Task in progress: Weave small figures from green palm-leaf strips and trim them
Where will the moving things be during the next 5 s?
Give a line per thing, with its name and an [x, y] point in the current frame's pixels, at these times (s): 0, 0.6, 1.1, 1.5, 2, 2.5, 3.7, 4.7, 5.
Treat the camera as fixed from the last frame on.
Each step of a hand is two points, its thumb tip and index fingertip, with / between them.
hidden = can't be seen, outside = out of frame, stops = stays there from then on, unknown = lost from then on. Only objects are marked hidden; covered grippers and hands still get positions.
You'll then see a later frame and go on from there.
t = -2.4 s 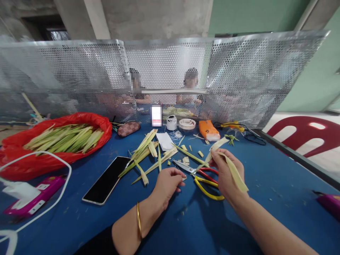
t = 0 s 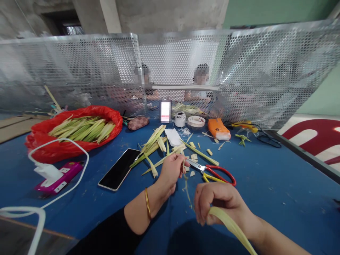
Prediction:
long pale leaf strip: [233, 227] [229, 167] [242, 165] [258, 163] [246, 168] [242, 168] [218, 139] [192, 177] [188, 202]
twisted pale leaf strip: [186, 186] [202, 174] [212, 165] [222, 156] [217, 159] [214, 160] hidden hidden hidden
wide tapered green leaf: [202, 154] [202, 154] [202, 154] [202, 154] [202, 154] [202, 154] [202, 154] [200, 152] [204, 145]
left hand: [185, 157]/[187, 160] [206, 167]/[202, 174] [211, 177]/[208, 188] [189, 159]/[193, 166] [200, 170]/[206, 166] [197, 167]/[199, 173] outside [203, 178]/[199, 181] [207, 177]/[201, 172]
right hand: [210, 221]/[211, 223] [205, 163]/[205, 167] [215, 153]/[213, 155] [230, 147]/[229, 146] [222, 151]/[220, 152] [219, 152]/[217, 153] [231, 150]/[228, 132] [212, 157]/[214, 161] [211, 151]/[211, 158]

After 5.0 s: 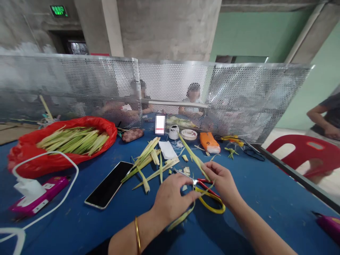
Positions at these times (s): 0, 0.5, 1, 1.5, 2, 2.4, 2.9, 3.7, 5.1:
long pale leaf strip: [181, 218] [188, 216] stops
wide tapered green leaf: [195, 159] [178, 173] [179, 169] [188, 166] [184, 165] [186, 162] [205, 154] [200, 157] [183, 165]
pointed pale yellow leaf: [158, 171] [158, 171] [158, 171] [158, 171] [158, 171] [158, 171] [158, 171] [168, 168] [150, 161]
left hand: [199, 191]/[194, 187] [186, 173]/[185, 176] [186, 168]/[187, 177] [183, 180]/[181, 173] [193, 186]/[188, 184] [190, 180]/[188, 181] [165, 157]/[166, 157] [158, 162]/[158, 161] [190, 182]/[191, 181]
right hand: [202, 165]/[203, 172] [197, 171]/[199, 179] [189, 186]/[191, 192] [195, 177]/[198, 183] [195, 175]/[198, 181] [193, 175]/[194, 180] [204, 169]/[208, 173] [200, 170]/[204, 176] [190, 178]/[192, 184]

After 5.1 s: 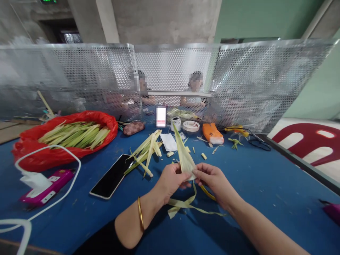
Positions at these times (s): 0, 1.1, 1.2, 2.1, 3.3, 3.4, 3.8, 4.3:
wide tapered green leaf: [184, 156] [189, 159] [188, 159] [186, 157] [192, 156] [192, 156] [192, 157] [191, 159]
left hand: [191, 173]/[192, 172] [195, 181]/[196, 177] [194, 180]/[195, 176] [194, 178]/[193, 179] [191, 176]/[191, 178] [191, 176]/[192, 179] [190, 178]/[192, 180] [190, 178]/[192, 180]
right hand: [192, 169]/[194, 174] [191, 180]/[190, 179] [191, 179]/[191, 179] [190, 174]/[194, 180] [189, 176]/[191, 176] [189, 175]/[190, 178] [189, 177]/[192, 180] [190, 177]/[192, 182]

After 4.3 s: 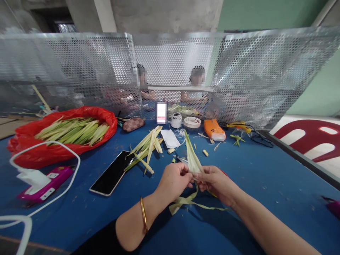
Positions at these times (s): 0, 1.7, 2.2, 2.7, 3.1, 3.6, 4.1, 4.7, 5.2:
wide tapered green leaf: [192, 156] [185, 168] stops
bunch of translucent white sticks: hidden hidden hidden [180, 107] [153, 139] [151, 149] [149, 147] [195, 109] hidden
right hand: [192, 174]/[194, 178] [181, 121]/[182, 119] unknown

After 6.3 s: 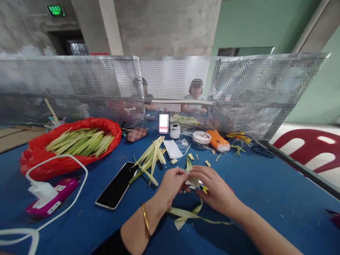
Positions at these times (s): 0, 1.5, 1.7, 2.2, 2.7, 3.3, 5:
wide tapered green leaf: [191, 176] [201, 186] [201, 187] [201, 189] [201, 187] [201, 186] hidden
left hand: [191, 175]/[188, 178] [202, 179]/[201, 182] [201, 179]/[202, 182] [203, 182]/[203, 186] [202, 179]/[202, 183] [201, 175]/[200, 183] [155, 148]/[155, 153]
right hand: [201, 187]/[188, 179] [206, 180]/[207, 183] [205, 181]/[206, 182] [204, 181]/[207, 184] [205, 180]/[206, 183] [207, 183]/[207, 187] unknown

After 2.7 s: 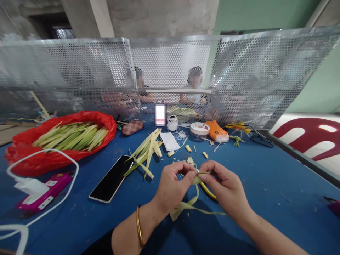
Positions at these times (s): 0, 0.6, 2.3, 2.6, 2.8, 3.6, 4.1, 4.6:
wide tapered green leaf: [197, 179] [197, 178] hidden [244, 174] [200, 194] [196, 200] [194, 202] [192, 200]
short green leaf strip: hidden hidden [161, 157] [168, 161] [173, 179] [162, 168] stops
left hand: [196, 171]/[197, 175] [196, 168]/[195, 175] [149, 141]/[149, 146] [162, 145]/[161, 148] [177, 157]/[177, 159] [198, 173]/[193, 174] [197, 176]/[197, 180] [194, 170]/[193, 175]

